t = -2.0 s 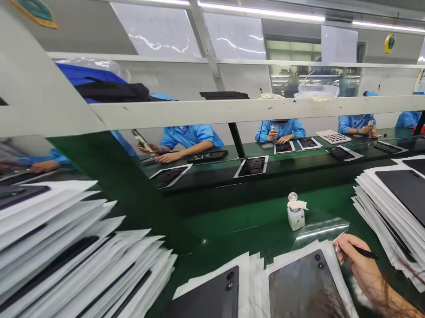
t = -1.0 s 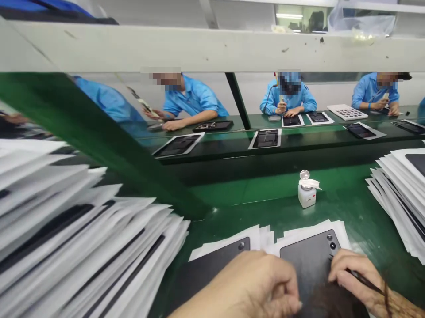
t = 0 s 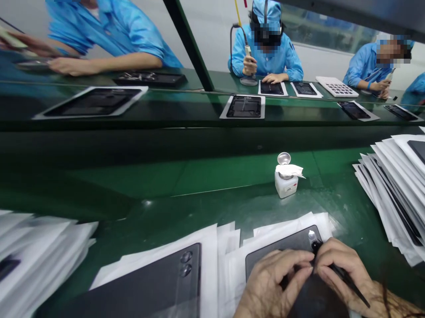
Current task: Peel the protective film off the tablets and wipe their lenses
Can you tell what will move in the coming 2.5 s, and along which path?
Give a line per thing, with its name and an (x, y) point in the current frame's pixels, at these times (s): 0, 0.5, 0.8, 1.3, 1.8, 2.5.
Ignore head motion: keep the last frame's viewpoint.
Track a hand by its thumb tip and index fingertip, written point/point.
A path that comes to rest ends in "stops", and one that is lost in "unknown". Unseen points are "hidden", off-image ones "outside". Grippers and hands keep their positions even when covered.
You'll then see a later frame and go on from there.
black tweezers: (347, 281) (344, 281) (359, 251) (351, 255) (353, 264) (335, 226)
left hand: (302, 268)/(312, 264) (306, 267)/(313, 268) (305, 261)/(311, 265) (306, 260)/(312, 266) (305, 260)/(310, 263) (307, 276)/(318, 281)
right hand: (321, 277)/(319, 281) (320, 272)/(313, 273) (355, 256)/(339, 248) (328, 268)/(336, 266) (329, 277)/(338, 274) (324, 232)/(332, 233)

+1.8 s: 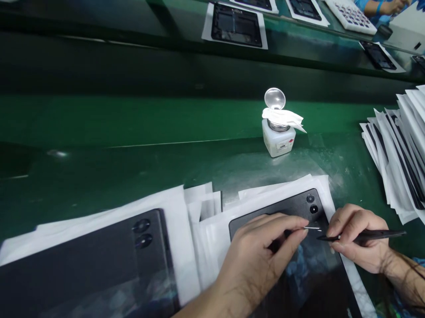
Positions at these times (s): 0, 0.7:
black tweezers: (363, 236) (339, 191)
left hand: (301, 227)/(308, 230) (302, 241)/(315, 246)
right hand: (332, 246)/(344, 246) (325, 198)/(333, 198)

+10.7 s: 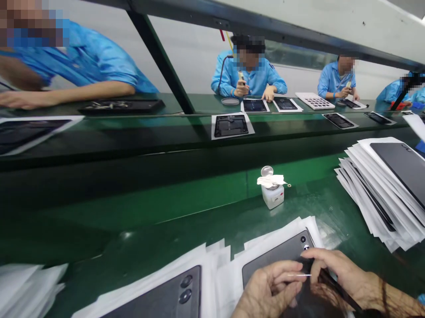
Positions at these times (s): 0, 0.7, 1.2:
black tweezers: (335, 286) (340, 258) (339, 258)
left hand: (302, 283)/(299, 272) (303, 284)/(301, 283) (303, 284)/(302, 284)
right hand: (313, 299)/(302, 258) (320, 279)/(327, 270) (318, 277)/(326, 274)

